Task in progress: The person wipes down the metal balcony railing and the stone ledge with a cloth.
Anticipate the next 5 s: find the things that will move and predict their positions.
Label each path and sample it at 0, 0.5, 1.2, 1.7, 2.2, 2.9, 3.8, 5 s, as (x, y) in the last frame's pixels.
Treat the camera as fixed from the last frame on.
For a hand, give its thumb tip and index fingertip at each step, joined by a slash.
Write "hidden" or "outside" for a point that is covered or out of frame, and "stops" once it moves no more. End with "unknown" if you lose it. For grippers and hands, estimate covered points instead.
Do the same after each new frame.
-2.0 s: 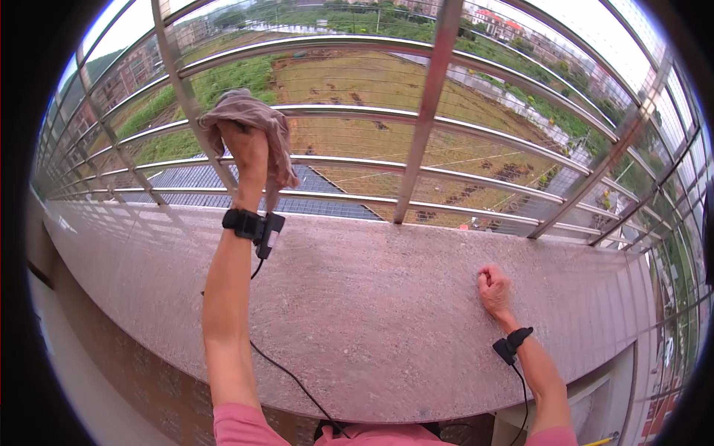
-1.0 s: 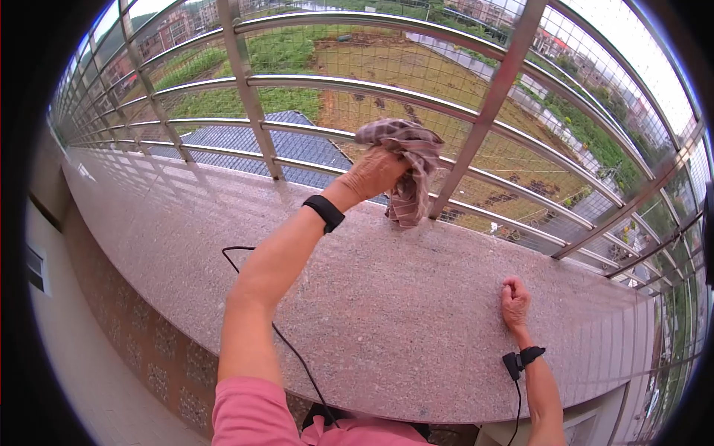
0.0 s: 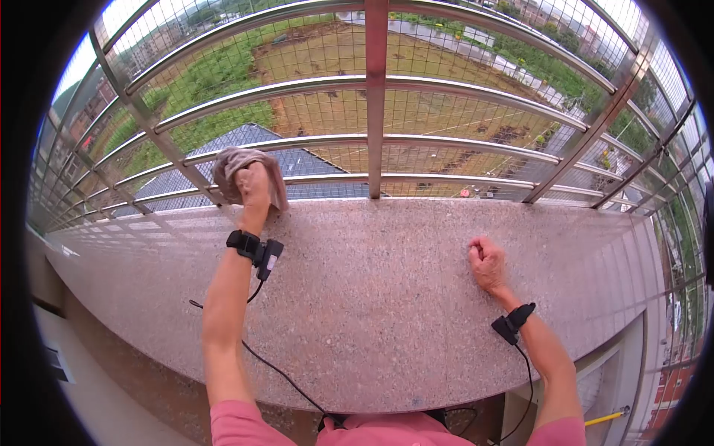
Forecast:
brown striped cloth: (245, 169) (366, 166) (194, 149) (337, 145) (329, 202) (252, 202) (370, 198) (370, 199)
left hand: (254, 158)/(258, 154) (344, 148)/(351, 150) (192, 129)/(192, 141) (324, 111)/(324, 121) (279, 171)/(288, 172) (235, 180)/(232, 172) (338, 217)/(331, 215) (189, 262)/(183, 241)
right hand: (475, 246)/(474, 245) (474, 247)/(472, 245) (475, 245)/(473, 244) (475, 246)/(472, 246) (475, 246)/(472, 245) (476, 244)/(474, 242) (475, 246)/(472, 245) (459, 240)/(470, 229)

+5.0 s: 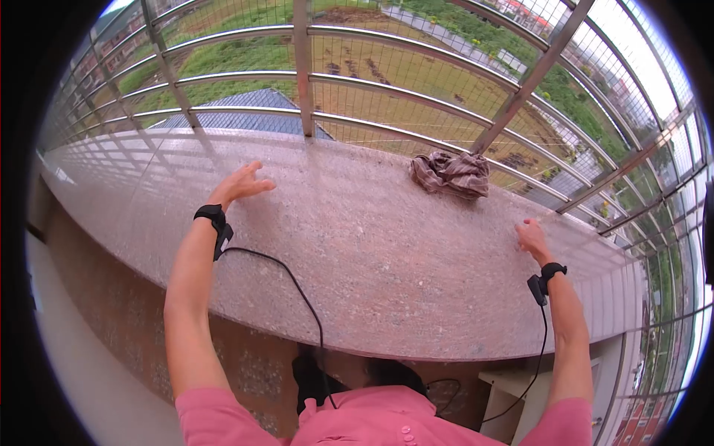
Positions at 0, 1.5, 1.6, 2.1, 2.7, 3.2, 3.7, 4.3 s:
brown striped cloth: (451, 174) (420, 159) (415, 156) (350, 144) (337, 75) hidden outside (302, 77)
left hand: (268, 182)/(258, 161) (198, 181)/(190, 163) (198, 181)/(190, 163) (197, 182)/(189, 164) (198, 182)/(189, 164) (196, 183)/(189, 164) (174, 168)/(173, 154) (158, 173)/(155, 161)
right hand: (518, 223)/(524, 218) (413, 147)/(424, 163) (397, 142)/(408, 158) (318, 132)/(332, 141) (323, 47)/(333, 61) unknown

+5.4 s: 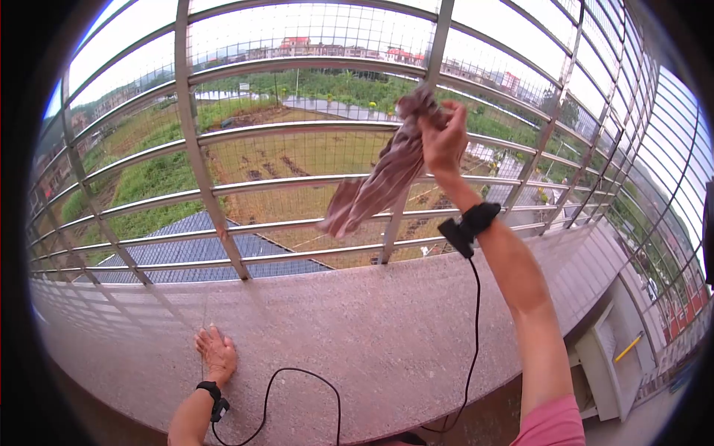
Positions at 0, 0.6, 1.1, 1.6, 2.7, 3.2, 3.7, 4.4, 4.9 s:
brown striped cloth: (388, 167) (231, 132) (252, 164) (413, 119) (177, 165) (174, 161) (223, 227) (216, 240) (208, 202)
right hand: (414, 117)/(436, 105) (229, 134)/(236, 114) (245, 131)/(239, 122) (420, 92)/(433, 73) (163, 110)/(157, 87) (175, 165)/(169, 159) (220, 242)/(210, 238) (221, 237)/(224, 221) (212, 174)/(216, 152)

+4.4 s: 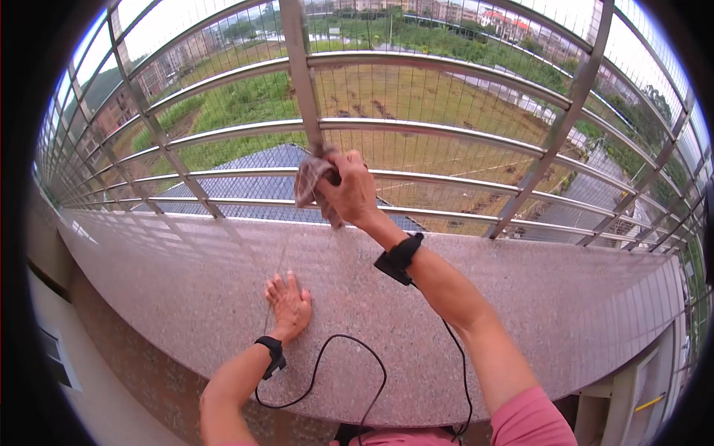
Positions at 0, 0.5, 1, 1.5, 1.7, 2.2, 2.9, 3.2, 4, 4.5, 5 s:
brown striped cloth: (316, 182) (318, 136) (325, 192) (337, 227) (330, 218) (333, 232) (358, 225) (437, 234) (437, 235) (353, 225) (427, 214)
right hand: (324, 180)/(329, 161) (328, 101)/(337, 74) (328, 174)/(329, 153) (345, 217)/(349, 200) (336, 204)/(343, 182) (342, 224)/(341, 207) (382, 206)/(382, 203) (480, 215)/(479, 212) (455, 228)/(457, 236) (338, 223)/(345, 235) (464, 199)/(450, 203)

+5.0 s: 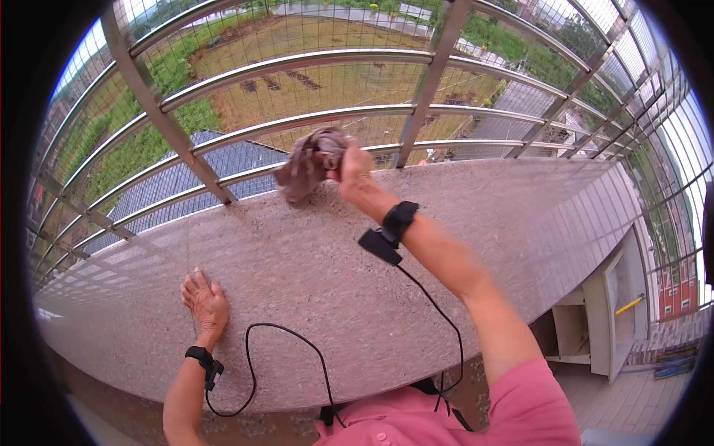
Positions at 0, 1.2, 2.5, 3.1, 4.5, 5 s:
brown striped cloth: (310, 162) (213, 173) (219, 219) (226, 215) hidden hidden
right hand: (350, 133)/(334, 142) (206, 146)/(223, 129) (221, 239)/(230, 226) (293, 216)/(303, 212) (295, 226)/(306, 216) (292, 227)/(304, 218)

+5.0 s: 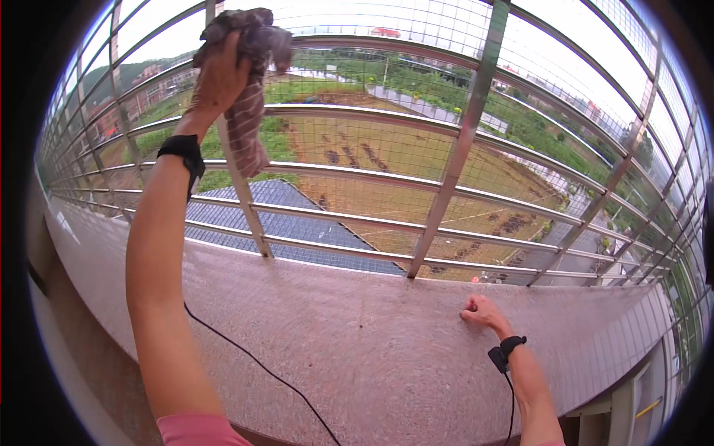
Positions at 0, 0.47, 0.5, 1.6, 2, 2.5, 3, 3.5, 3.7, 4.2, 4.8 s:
brown striped cloth: (250, 67) (359, 45) (379, 51) (319, 130) (250, 132) (278, 136) (417, 176) (287, 180) (246, 176) (267, 183) (415, 228)
left hand: (248, 51)/(242, 25) (363, 43)/(361, 13) (382, 46)/(380, 17) (303, 131)/(312, 111) (243, 125)/(237, 101) (283, 129)/(258, 109) (432, 200)/(435, 182) (287, 180)/(289, 160) (245, 174)/(241, 155) (272, 176)/(264, 164) (425, 238)/(427, 225)

